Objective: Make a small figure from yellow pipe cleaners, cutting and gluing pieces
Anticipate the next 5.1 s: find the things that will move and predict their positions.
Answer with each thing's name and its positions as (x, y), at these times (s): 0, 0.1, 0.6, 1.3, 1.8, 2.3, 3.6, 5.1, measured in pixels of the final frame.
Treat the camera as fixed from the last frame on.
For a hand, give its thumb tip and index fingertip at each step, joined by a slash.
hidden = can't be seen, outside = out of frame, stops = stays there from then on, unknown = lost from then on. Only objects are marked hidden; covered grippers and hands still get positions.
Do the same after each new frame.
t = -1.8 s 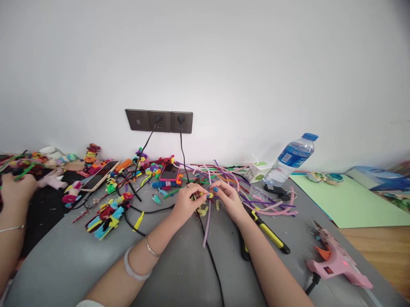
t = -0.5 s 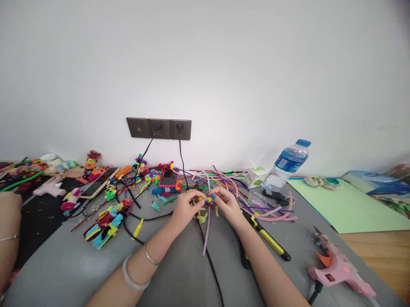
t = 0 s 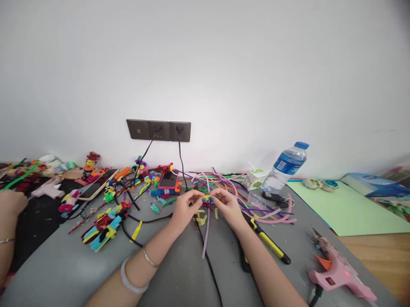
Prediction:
pink hot glue gun: (340, 269) (340, 269) (340, 269) (340, 269) (340, 269) (340, 269) (340, 269) (344, 260)
right hand: (210, 197)/(210, 196) (210, 197)/(210, 196) (212, 196)/(211, 195) (212, 195)/(211, 194) (212, 194)/(212, 196) (210, 198)/(210, 195) (210, 196)/(209, 197) (323, 265)/(325, 267)

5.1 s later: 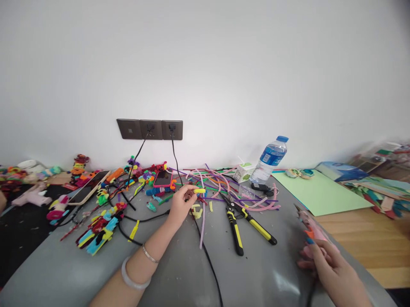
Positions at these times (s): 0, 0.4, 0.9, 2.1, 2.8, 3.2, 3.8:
pink hot glue gun: (318, 235) (320, 220) (268, 212) (234, 210) (232, 210) (235, 210) (236, 209)
right hand: (303, 242)/(305, 244) (305, 240)/(302, 234) (267, 241)/(259, 242) (227, 226)/(222, 225) (225, 225)/(222, 225) (226, 225)/(224, 225) (227, 223)/(226, 227)

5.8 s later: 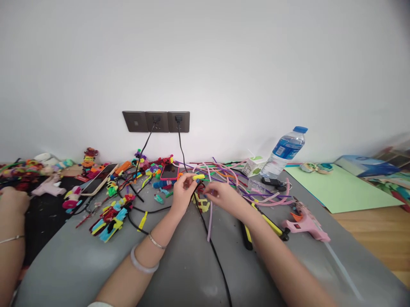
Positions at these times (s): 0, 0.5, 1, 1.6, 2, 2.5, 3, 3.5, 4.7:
short yellow pipe cleaner piece: hidden (199, 195) (214, 172) (214, 177) (212, 175) (208, 178) (209, 173) (207, 175) (207, 178)
left hand: (197, 181)/(197, 177) (198, 182)/(198, 178) (200, 182)/(199, 178) (203, 184)/(202, 180) (203, 183)/(201, 181) (205, 183)/(205, 182) (204, 182)/(202, 181) stops
right hand: (210, 195)/(206, 197) (203, 198)/(198, 197) (215, 173)/(214, 175) (215, 174)/(215, 175) (214, 178)/(210, 172) (211, 176)/(208, 176) (214, 173)/(214, 173) (212, 174)/(212, 175) (213, 175)/(210, 177)

